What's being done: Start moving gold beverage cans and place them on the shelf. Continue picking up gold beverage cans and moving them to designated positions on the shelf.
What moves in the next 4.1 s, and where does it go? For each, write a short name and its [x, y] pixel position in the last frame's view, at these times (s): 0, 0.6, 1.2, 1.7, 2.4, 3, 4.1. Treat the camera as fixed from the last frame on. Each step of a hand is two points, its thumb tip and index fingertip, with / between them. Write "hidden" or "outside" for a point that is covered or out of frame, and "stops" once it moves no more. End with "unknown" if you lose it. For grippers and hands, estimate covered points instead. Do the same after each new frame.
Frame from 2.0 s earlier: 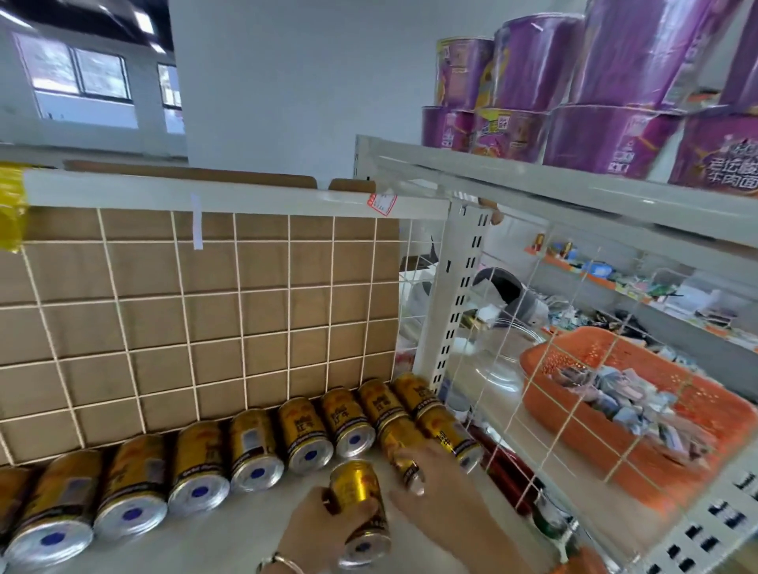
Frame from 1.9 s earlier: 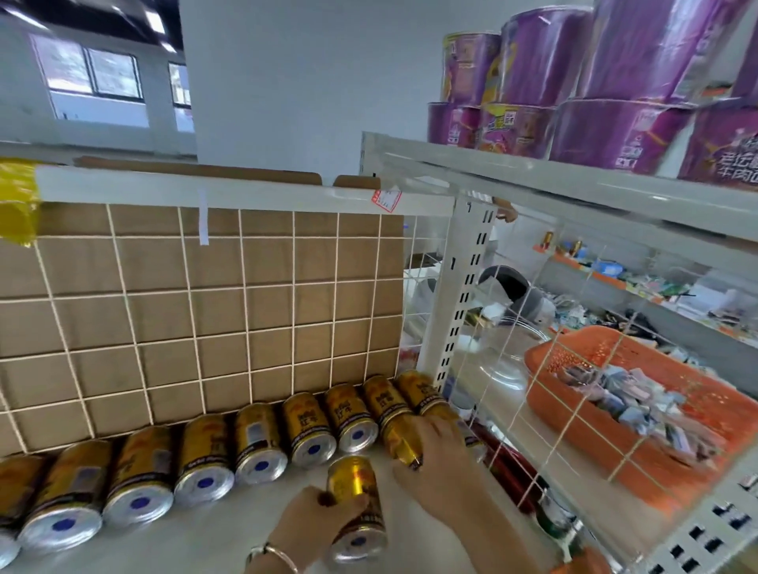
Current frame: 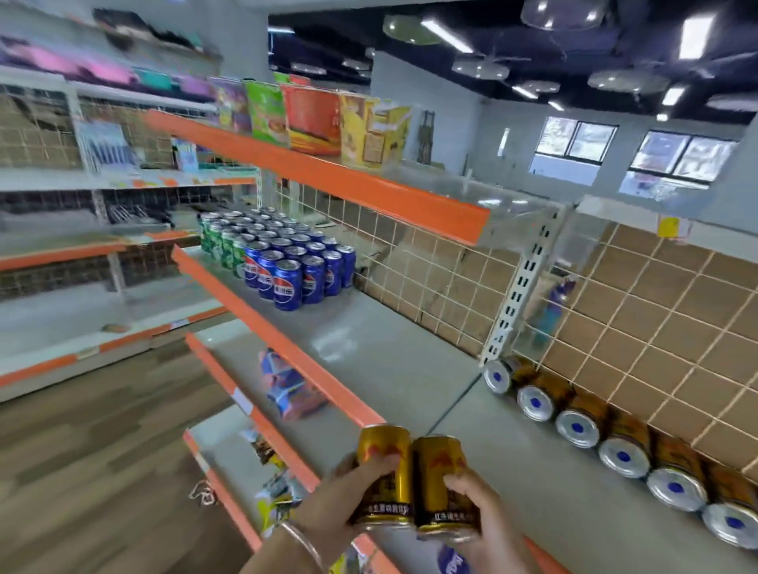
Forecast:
gold beverage can: [385, 476] [322, 342] [311, 304] [313, 306] [314, 305] [324, 294] [340, 276]
gold beverage can: [443, 485] [362, 346] [362, 313] [367, 292] [357, 277] stops
left hand: [408, 474]/[400, 461] [339, 341]/[333, 341] [324, 315]/[319, 298] [320, 325]/[320, 299] [321, 324]/[323, 300] [326, 302]/[325, 294] [388, 333]/[396, 326]
right hand: [427, 481]/[415, 470] [345, 345]/[367, 330] [350, 319]/[369, 304] [360, 303]/[373, 291] [349, 288]/[361, 275] [323, 318]/[338, 300] [392, 333]/[429, 330]

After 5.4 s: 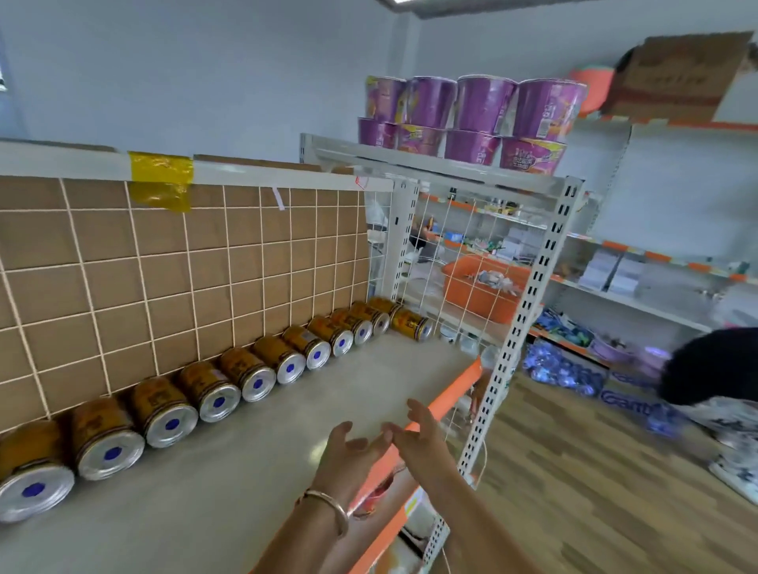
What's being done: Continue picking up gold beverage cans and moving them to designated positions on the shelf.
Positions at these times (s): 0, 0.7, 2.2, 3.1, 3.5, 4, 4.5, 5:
gold beverage can: [411, 323] [411, 323] [396, 343] [363, 363] [250, 557] hidden hidden hidden
gold beverage can: [384, 307] [384, 307] [417, 332] [378, 350] [295, 489] outside hidden hidden
left hand: [402, 427]/[358, 419] [394, 365]/[397, 365] [407, 322]/[399, 344] [401, 344]/[375, 350] [288, 537]/[282, 532] unknown
right hand: [383, 426]/[403, 400] [404, 333]/[410, 309] [416, 342]/[414, 342] [398, 364]/[359, 363] [328, 515]/[269, 525] outside unknown

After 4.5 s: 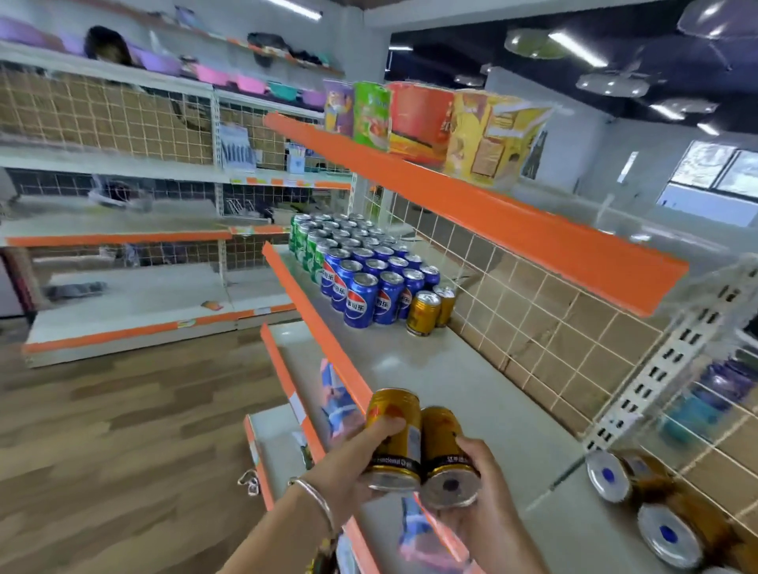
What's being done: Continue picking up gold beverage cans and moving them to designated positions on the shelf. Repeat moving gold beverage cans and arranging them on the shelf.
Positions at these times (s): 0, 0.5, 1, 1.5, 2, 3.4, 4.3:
gold beverage can: [393, 439] [384, 355] [342, 309] [354, 310] [373, 314] hidden hidden
gold beverage can: [447, 457] [426, 376] [401, 320] stops
left hand: [407, 426]/[408, 425] [395, 347]/[395, 361] [359, 320]/[360, 335] [366, 336]/[375, 322] [370, 334]/[380, 317] outside unknown
right hand: [439, 441]/[416, 444] [423, 365]/[410, 375] [384, 320]/[405, 317] [401, 336]/[433, 323] [367, 358]/[386, 341] outside unknown

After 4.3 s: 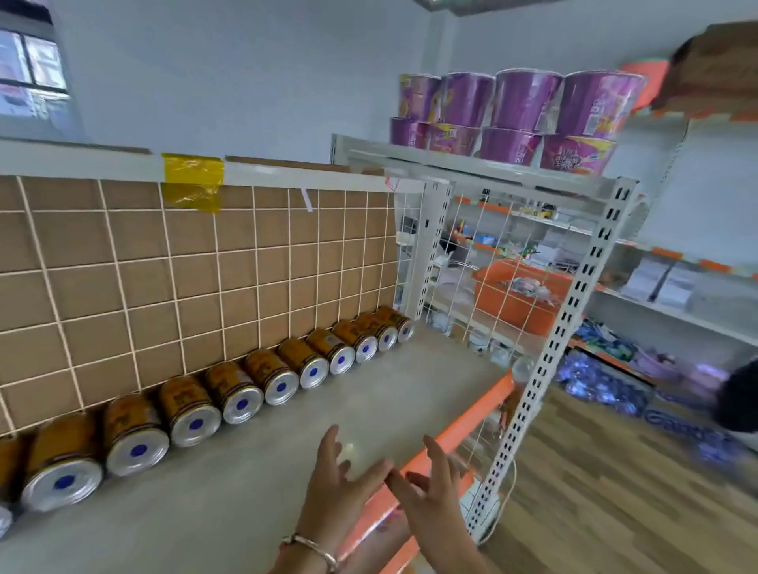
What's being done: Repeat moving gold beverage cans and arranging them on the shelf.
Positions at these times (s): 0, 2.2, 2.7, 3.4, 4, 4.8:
gold beverage can: [377, 330] [407, 374] [384, 386] outside hidden hidden
gold beverage can: [396, 323] [448, 345] [447, 345] outside hidden hidden
left hand: [389, 460]/[341, 419] [420, 348]/[398, 360] [409, 369]/[387, 381] outside unknown
right hand: [385, 475]/[418, 432] [437, 358]/[433, 358] [434, 366]/[420, 373] outside outside unknown

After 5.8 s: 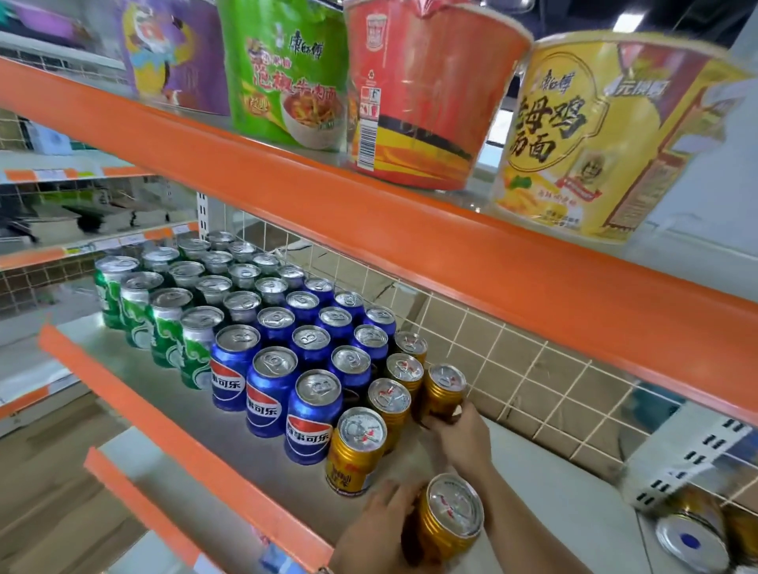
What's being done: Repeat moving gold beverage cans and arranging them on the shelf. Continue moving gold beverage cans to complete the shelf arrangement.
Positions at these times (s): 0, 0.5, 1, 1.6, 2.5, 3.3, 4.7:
gold beverage can: [444, 521] [447, 498] [436, 436] [437, 405] [438, 407] [445, 413] [445, 413]
gold beverage can: [441, 394] [443, 372] stops
left hand: [438, 535]/[430, 461] [457, 528]/[433, 453] [420, 506]/[422, 456] [422, 499]/[431, 483] [421, 493]/[431, 483] outside/[555, 478] unknown
right hand: [421, 418]/[440, 404] [464, 454]/[450, 412] [425, 465]/[439, 425] [415, 430]/[441, 394] [427, 434]/[446, 398] [598, 531]/[689, 505] unknown

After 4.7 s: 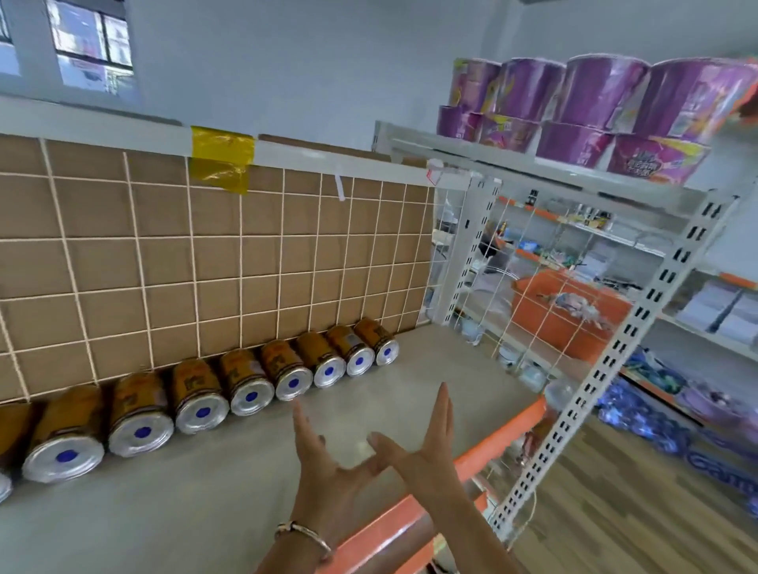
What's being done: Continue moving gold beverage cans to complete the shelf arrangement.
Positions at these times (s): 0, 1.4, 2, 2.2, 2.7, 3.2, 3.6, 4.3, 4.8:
gold beverage can: [351, 350] [391, 355] [418, 374] [425, 371] [382, 427] outside hidden hidden hidden
gold beverage can: [377, 341] [407, 354] [438, 361] [445, 357] [405, 391] outside hidden hidden hidden
left hand: [396, 453]/[304, 389] [437, 397]/[411, 365] [403, 369]/[417, 377] [420, 357]/[414, 371] [393, 420]/[356, 413] outside unknown
right hand: [366, 434]/[442, 377] [406, 376]/[395, 359] [442, 381]/[413, 378] [451, 376]/[418, 372] [427, 432]/[366, 386] outside unknown

